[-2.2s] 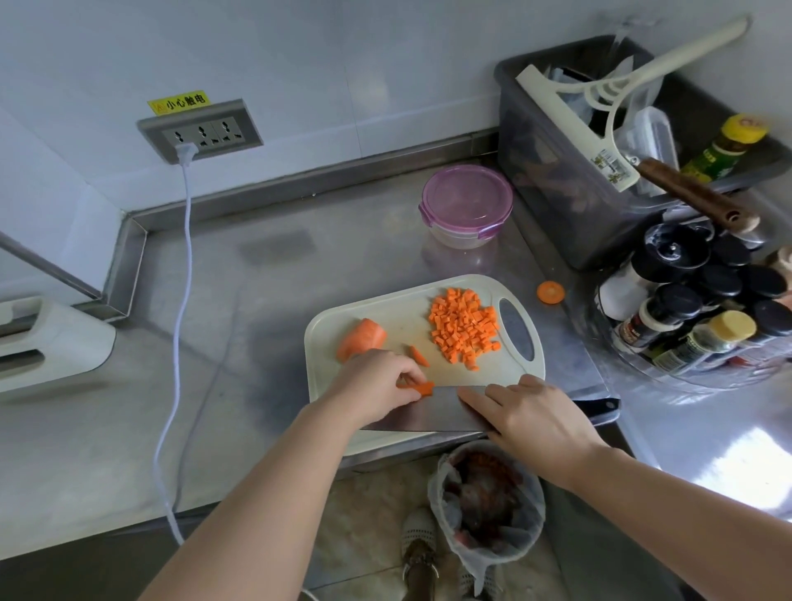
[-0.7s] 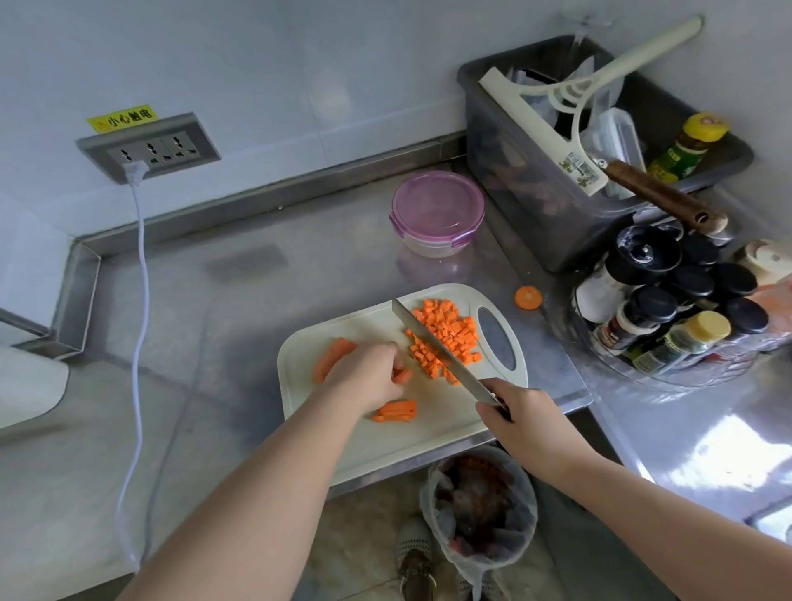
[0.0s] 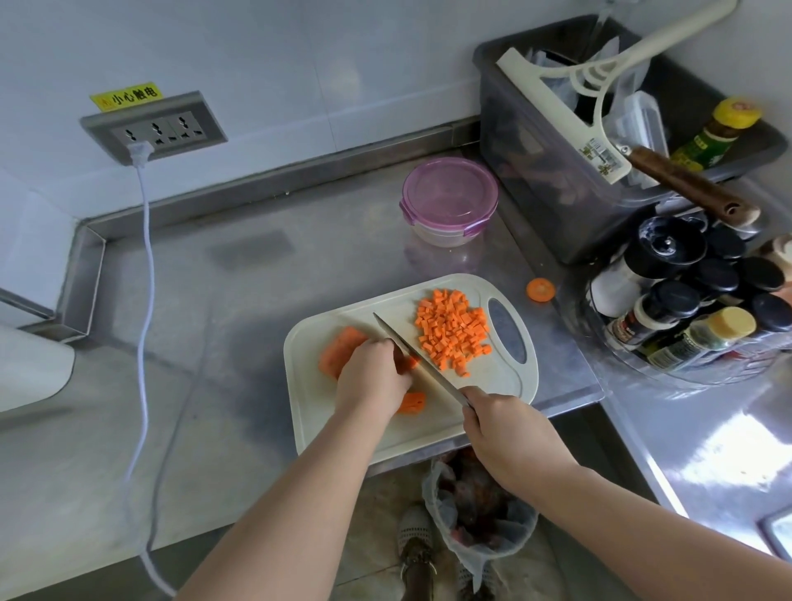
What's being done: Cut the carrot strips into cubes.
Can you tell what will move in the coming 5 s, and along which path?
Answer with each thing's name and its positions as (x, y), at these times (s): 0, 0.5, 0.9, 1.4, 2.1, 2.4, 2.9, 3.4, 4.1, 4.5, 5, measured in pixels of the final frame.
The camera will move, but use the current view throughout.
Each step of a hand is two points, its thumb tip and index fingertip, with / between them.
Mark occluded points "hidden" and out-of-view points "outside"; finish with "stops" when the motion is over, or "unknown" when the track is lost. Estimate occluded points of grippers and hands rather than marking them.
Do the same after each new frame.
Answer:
kitchen knife with black handle: (450, 388) (454, 382) (450, 388) (447, 389) (478, 360) (471, 387) (456, 391) (450, 396) (454, 377) (444, 391) (445, 387)
bunch of carrot strips: (410, 403) (410, 403) (410, 403) (410, 403) (410, 403) (403, 402) (406, 383) (400, 386) (403, 369) stops
left hand: (404, 360)/(393, 353) (407, 355)/(399, 352) (404, 363)/(394, 356) (401, 356)/(394, 356) (390, 331)/(394, 324) (404, 403)/(402, 368) (412, 381)/(400, 366) (404, 391)/(394, 364) (410, 368)/(397, 356) stops
right hand: (462, 398)/(452, 390) (472, 398)/(464, 392) (469, 405)/(458, 392) (469, 414)/(458, 394) (498, 373)/(484, 365) (495, 402)/(485, 403) (473, 402)/(466, 409) (461, 413)/(457, 408) (469, 391)/(466, 401) (457, 406)/(447, 389) (461, 405)/(450, 385)

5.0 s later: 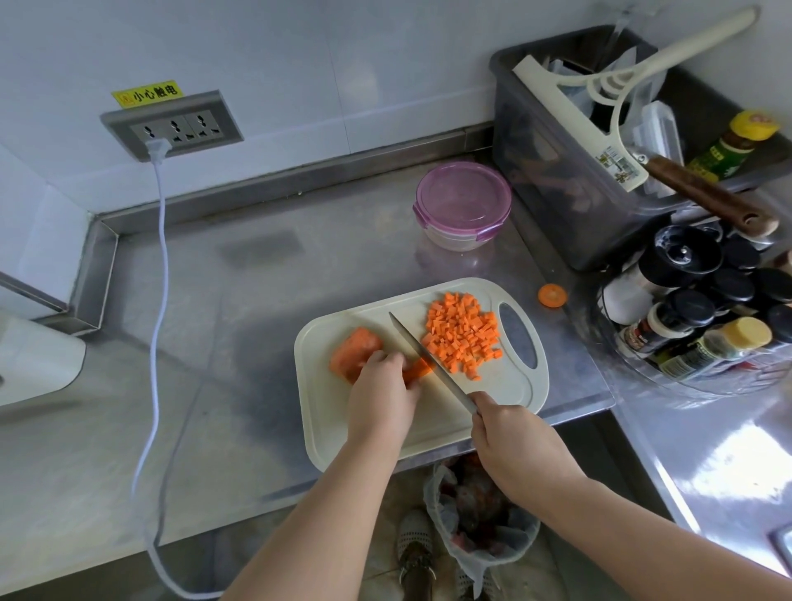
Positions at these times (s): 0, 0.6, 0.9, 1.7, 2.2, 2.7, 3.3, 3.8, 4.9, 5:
kitchen knife with black handle: (457, 390) (454, 384) (466, 378) (473, 375) (468, 382) (461, 391) (456, 398) (454, 402) (448, 407) (448, 406)
left hand: (415, 370)/(405, 363) (414, 368)/(405, 363) (403, 381)/(398, 365) (415, 385)/(410, 380) (421, 373)/(411, 360) (416, 376)/(407, 365) (414, 375)/(403, 364) (410, 374)/(404, 369) (404, 376)/(395, 370) (404, 376)/(395, 368)
right hand: (472, 408)/(461, 388) (474, 406)/(466, 392) (485, 394)/(479, 401) (489, 389)/(482, 398) (485, 395)/(478, 399) (477, 408)/(467, 396) (475, 417)/(460, 395) (483, 427)/(467, 402) (473, 430)/(458, 413) (473, 433)/(457, 412)

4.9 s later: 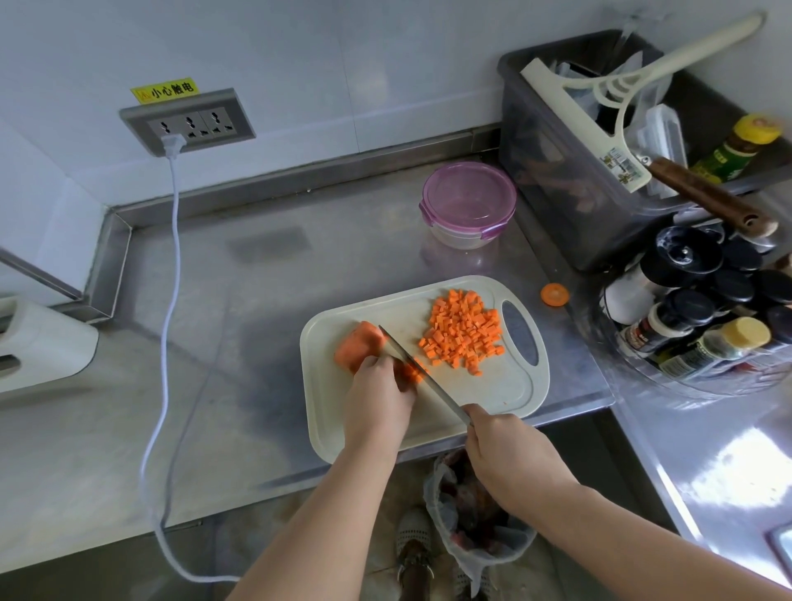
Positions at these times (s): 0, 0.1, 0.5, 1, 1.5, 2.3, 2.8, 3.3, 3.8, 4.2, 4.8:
kitchen knife with black handle: (449, 400) (449, 400) (451, 403) (488, 356) (511, 375) (490, 353) (479, 365) (489, 351) (431, 385) (444, 371) (426, 383)
large carrot chunk: (360, 346) (360, 346) (360, 346) (360, 346) (360, 346) (363, 340) (374, 387) (374, 387) (374, 383) (382, 379) (387, 377)
left hand: (407, 369)/(398, 363) (407, 370)/(398, 362) (414, 371)/(404, 357) (417, 340)/(414, 318) (429, 327)/(465, 345) (368, 355)/(355, 322) (374, 306)/(405, 300) (381, 280)/(390, 262) (389, 384)/(377, 353) (395, 381)/(383, 350) (403, 376)/(388, 364)
right hand: (473, 423)/(459, 406) (473, 426)/(458, 405) (471, 429)/(462, 415) (506, 370)/(504, 384) (549, 422)/(535, 388) (488, 357)/(514, 383) (510, 407)/(497, 380) (511, 365)/(495, 348) (445, 394)/(446, 408) (462, 386)/(464, 403) (446, 400)/(436, 388)

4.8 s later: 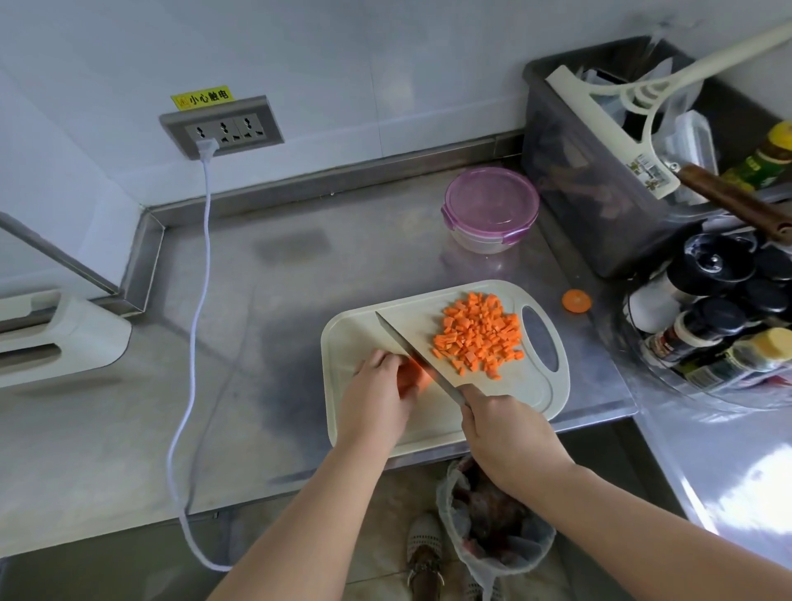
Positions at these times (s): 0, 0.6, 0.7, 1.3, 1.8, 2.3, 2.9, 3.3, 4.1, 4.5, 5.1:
kitchen knife with black handle: (445, 384) (443, 386) (441, 386) (440, 383) (441, 391) (438, 391) (437, 390) (434, 391) (424, 387) (423, 389) (419, 390)
large carrot chunk: (407, 377) (410, 372) (409, 373) (404, 380) (404, 380) (401, 377) (399, 385) (399, 384) (384, 386) stops
left hand: (422, 377)/(407, 365) (419, 376)/(409, 364) (415, 379)/(408, 362) (414, 384)/(401, 367) (413, 381)/(400, 370) (407, 383)/(400, 367) (408, 383)/(397, 370) (410, 381)/(396, 369) (396, 384)/(384, 369) stops
right hand: (465, 402)/(455, 390) (473, 418)/(463, 409) (473, 415)/(461, 407) (459, 399)/(457, 399) (469, 422)/(458, 407) (468, 425)/(455, 408) (461, 411)/(455, 409) (470, 423)/(457, 410) (445, 401)/(442, 402) (448, 405)/(443, 404) (455, 415)/(442, 404)

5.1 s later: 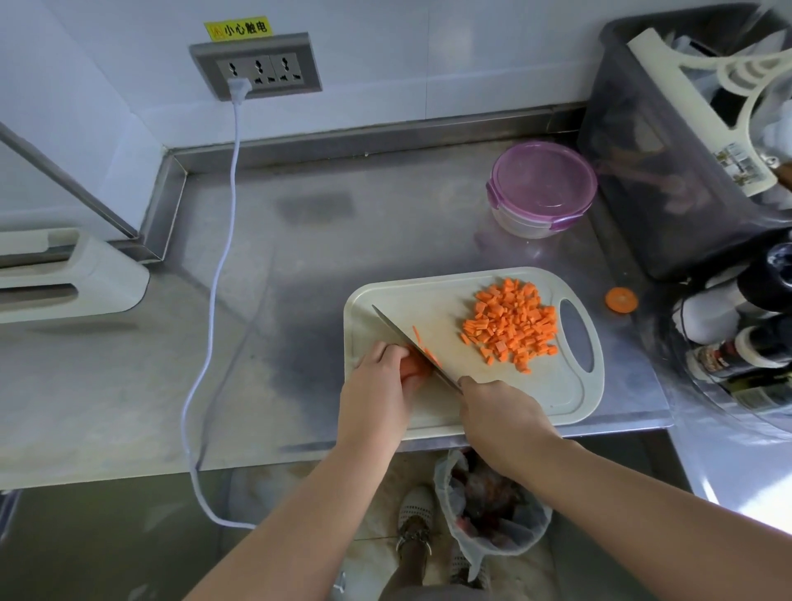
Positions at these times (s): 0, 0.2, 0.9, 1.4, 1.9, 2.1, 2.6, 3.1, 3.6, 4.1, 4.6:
right hand: (480, 406)/(466, 392) (474, 395)/(463, 388) (474, 396)/(466, 394) (473, 399)/(459, 383) (461, 384)/(462, 390) (462, 388)/(461, 396) (470, 406)/(460, 392) (457, 376)/(459, 381) (455, 388)/(458, 396) (463, 396)/(456, 391) (468, 401)/(453, 383)

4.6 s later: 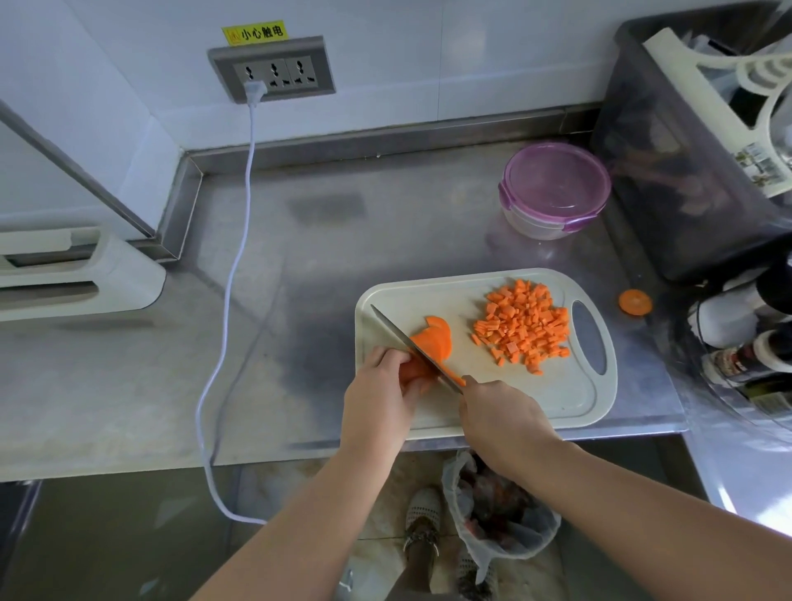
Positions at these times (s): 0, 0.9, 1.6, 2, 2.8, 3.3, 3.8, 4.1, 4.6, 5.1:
kitchen knife with black handle: (443, 374) (448, 348) (460, 359) (474, 364) (451, 385) (459, 378) (444, 384) (442, 380) (442, 380) (449, 368)
large carrot chunk: (412, 372) (416, 376) (416, 376) (416, 376) (390, 380) (403, 369) (404, 370) (404, 369) stops
left hand: (422, 369)/(412, 355) (443, 339)/(441, 340) (440, 325)/(444, 318) (414, 266)/(430, 258) (396, 389)/(381, 356) (417, 373)/(398, 345) (420, 363)/(405, 357) (422, 364)/(403, 358) (420, 364)/(402, 355) (418, 367)/(399, 351)
right hand: (478, 401)/(463, 383) (453, 353)/(457, 342) (462, 361)/(461, 340) (473, 370)/(467, 351) (467, 394)/(477, 418) (473, 389)/(465, 388) (460, 397)/(453, 390) (463, 397)/(454, 390) (477, 420)/(464, 405) (465, 380)/(466, 390)

